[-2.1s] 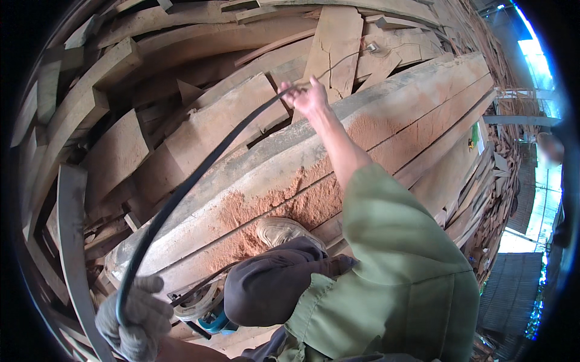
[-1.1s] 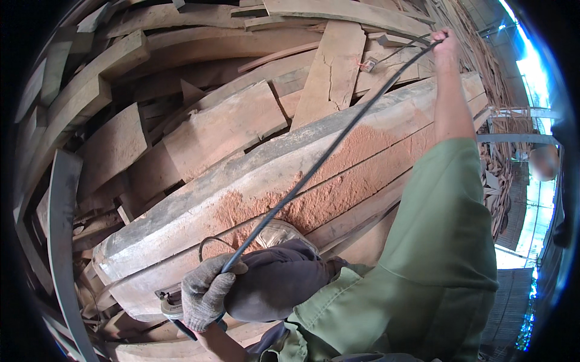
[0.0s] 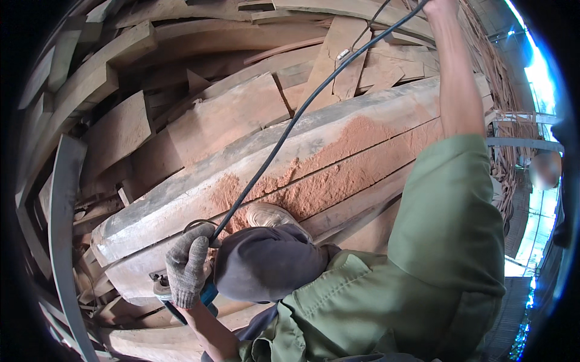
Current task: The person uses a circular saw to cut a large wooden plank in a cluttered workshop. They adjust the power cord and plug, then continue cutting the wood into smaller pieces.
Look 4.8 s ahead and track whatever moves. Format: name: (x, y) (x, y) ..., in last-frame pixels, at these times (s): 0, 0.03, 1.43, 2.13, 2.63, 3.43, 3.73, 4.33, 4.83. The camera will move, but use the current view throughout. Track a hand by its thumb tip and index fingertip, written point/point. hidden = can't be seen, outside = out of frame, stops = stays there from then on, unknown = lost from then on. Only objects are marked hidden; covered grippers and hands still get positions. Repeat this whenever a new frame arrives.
black power cord with plug: (290, 127) (290, 127) (295, 101) (295, 101) (295, 101) (295, 101) (295, 101) (319, 75) (316, 93)
left hand: (203, 237)/(209, 229) (202, 237)/(209, 229) (113, 192)/(103, 185) unknown
right hand: outside outside (382, 130)/(396, 125) (370, 136)/(387, 130) (362, 135)/(377, 131) (374, 80)/(381, 83) (344, 58)/(344, 63) (342, 57)/(346, 60) (347, 56)/(346, 57)

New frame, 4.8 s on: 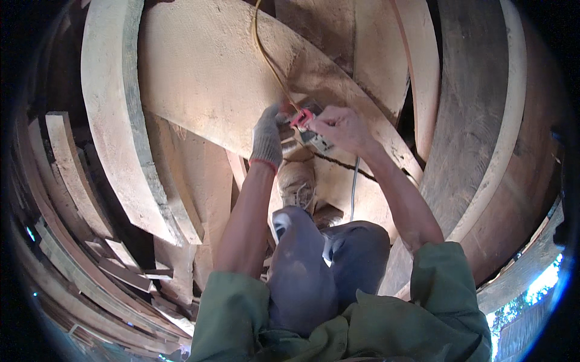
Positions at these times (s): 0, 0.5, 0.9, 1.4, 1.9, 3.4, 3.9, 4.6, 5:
black power cord with plug: (354, 176) (322, 111) (330, 97) (351, 104) (367, 101) (363, 97) (368, 91) (360, 84) (362, 89)
white power strip on wooden block: (311, 129) (317, 134) (320, 135) (336, 143) (348, 144) (332, 99) (338, 90) (332, 86) (336, 89)
red plastic tie string: (302, 118) (307, 98) (312, 96) (334, 108) (345, 124) (335, 108) (335, 102) (332, 98) (337, 99)
left hand: (276, 101)/(289, 117) (289, 118)/(288, 117) (294, 119)/(297, 115) (312, 126)/(309, 115) (340, 141)/(336, 108) (312, 104)/(309, 79) (323, 109)/(314, 89) (320, 96)/(313, 84) (325, 94)/(320, 84)
right hand: (314, 126)/(313, 123) (328, 107)/(331, 105) (333, 97)/(334, 99) (350, 112)/(346, 111) (353, 123)/(351, 117) (356, 124)/(355, 115) (360, 116)/(362, 101) (354, 114)/(359, 88) (355, 112)/(359, 85)

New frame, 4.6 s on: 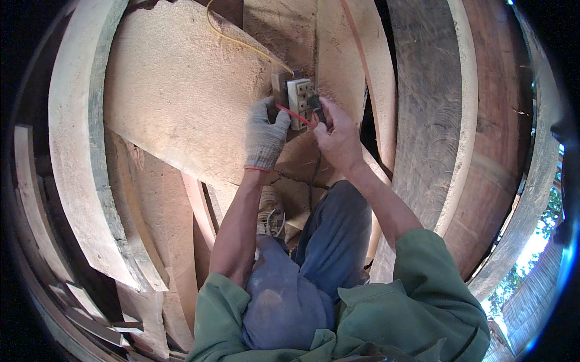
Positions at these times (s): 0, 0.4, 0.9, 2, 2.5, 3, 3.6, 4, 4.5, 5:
black power cord with plug: (317, 106) (318, 111) (308, 108) (301, 103) (293, 104) (290, 146) (247, 167) (272, 173) (275, 178) (274, 181)
white power strip on wooden block: (295, 100) (300, 102) (298, 104) (278, 89) (278, 104) (274, 118) (280, 118) (285, 128) (294, 130) (298, 132)
red plastic tie string: (295, 115) (300, 116) (291, 118) (291, 112) (284, 113) (283, 120) (282, 126) (293, 128) (300, 130) (301, 127)
left hand: (284, 111)/(275, 101) (289, 109)/(282, 101) (256, 105)/(302, 103) (270, 98)/(274, 84) (265, 101)/(282, 103) (250, 114)/(270, 106) (241, 115)/(268, 112) (274, 135)/(271, 102) (281, 135)/(285, 112) (286, 138)/(287, 117)
right hand: (320, 125)/(323, 99) (320, 124)/(322, 97) (310, 117)/(303, 105) (317, 116)/(308, 94) (301, 110)/(295, 98) (308, 142)/(309, 130) (302, 138)/(307, 123) (306, 145)/(309, 129) (308, 123)/(308, 118) (313, 120)/(310, 111)

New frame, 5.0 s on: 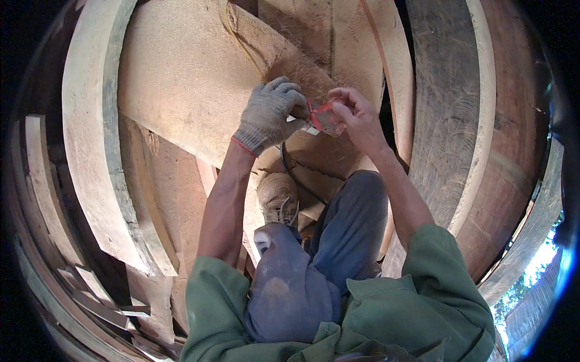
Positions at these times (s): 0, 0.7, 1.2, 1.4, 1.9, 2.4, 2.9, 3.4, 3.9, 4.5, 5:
black power cord with plug: (288, 168) (288, 169) (288, 169) (288, 170) (296, 170) (300, 170) (299, 162) (296, 166) (293, 163) (289, 165) (411, 281)
red plastic tie string: (317, 114) (317, 115) (317, 116) (316, 116) (326, 84) (323, 79) (315, 93) (309, 109) (318, 115) (307, 124) (319, 121)
left hand: (302, 125)/(303, 104) (308, 123)/(304, 100) (305, 124)/(312, 104) (307, 123)/(311, 107) (323, 89)/(313, 90) (321, 81)/(315, 82) (321, 83)/(319, 80) (286, 70)/(297, 66) (301, 114)/(306, 106) (287, 117)/(297, 113) (332, 144)/(299, 115)
right hand: (329, 108)/(326, 98) (318, 97)/(318, 99) (319, 99)/(314, 106) (318, 94)/(314, 101) (320, 133)/(320, 131) (293, 139)/(292, 138) (300, 138)/(303, 133) (336, 121)/(338, 110) (363, 165)/(369, 151) (346, 173)/(354, 160) (447, 294)/(452, 279)

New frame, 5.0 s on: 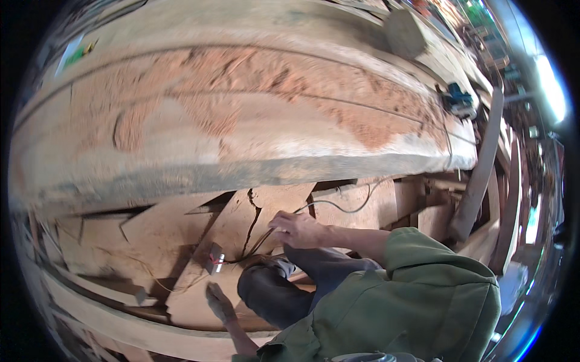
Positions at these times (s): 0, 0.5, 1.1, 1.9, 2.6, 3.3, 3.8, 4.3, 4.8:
black power cord with plug: (304, 208) (449, 137) stops
left hand: (214, 286)/(209, 286) (270, 298)/(265, 315) (307, 282)/(297, 299) (248, 76)/(252, 52) (269, 85)/(288, 57) (296, 7)/outside (425, 24)/(421, 19) (446, 84)/(445, 79) (441, 108)/(440, 108)
right hand: (277, 236)/(271, 226) (374, 160)/(383, 147) (372, 155)/(384, 152) (409, 156)/(406, 158) (494, 146)/(497, 160) (456, 100)/(463, 112) (453, 103)/(459, 112) (453, 101)/(462, 109) (455, 100)/(464, 108)

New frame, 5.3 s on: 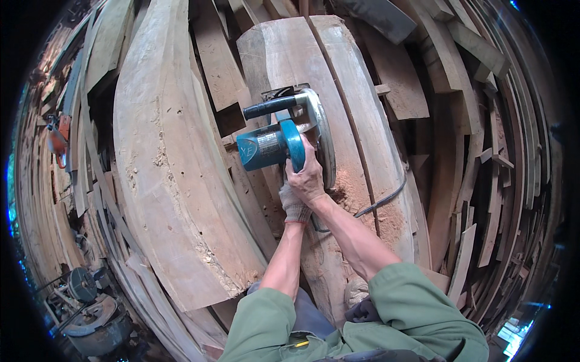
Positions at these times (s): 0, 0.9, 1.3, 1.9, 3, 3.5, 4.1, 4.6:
teal circular saw: (288, 138) (286, 133) (286, 127) (283, 121) (280, 111) (279, 107) stops
left hand: (308, 178)/(298, 169) (307, 172)/(298, 167) (306, 167)/(299, 161) (303, 163)/(297, 157) (298, 153)/(291, 147) (299, 151)/(290, 144) (298, 143)/(289, 137) (299, 155)/(292, 151)
right hand: (290, 160)/(303, 134) (287, 156)/(303, 128) (286, 152)/(301, 123) (285, 145)/(299, 115) (282, 132)/(295, 104) (280, 125)/(293, 98) (278, 119)/(291, 91) (283, 121)/(293, 95)

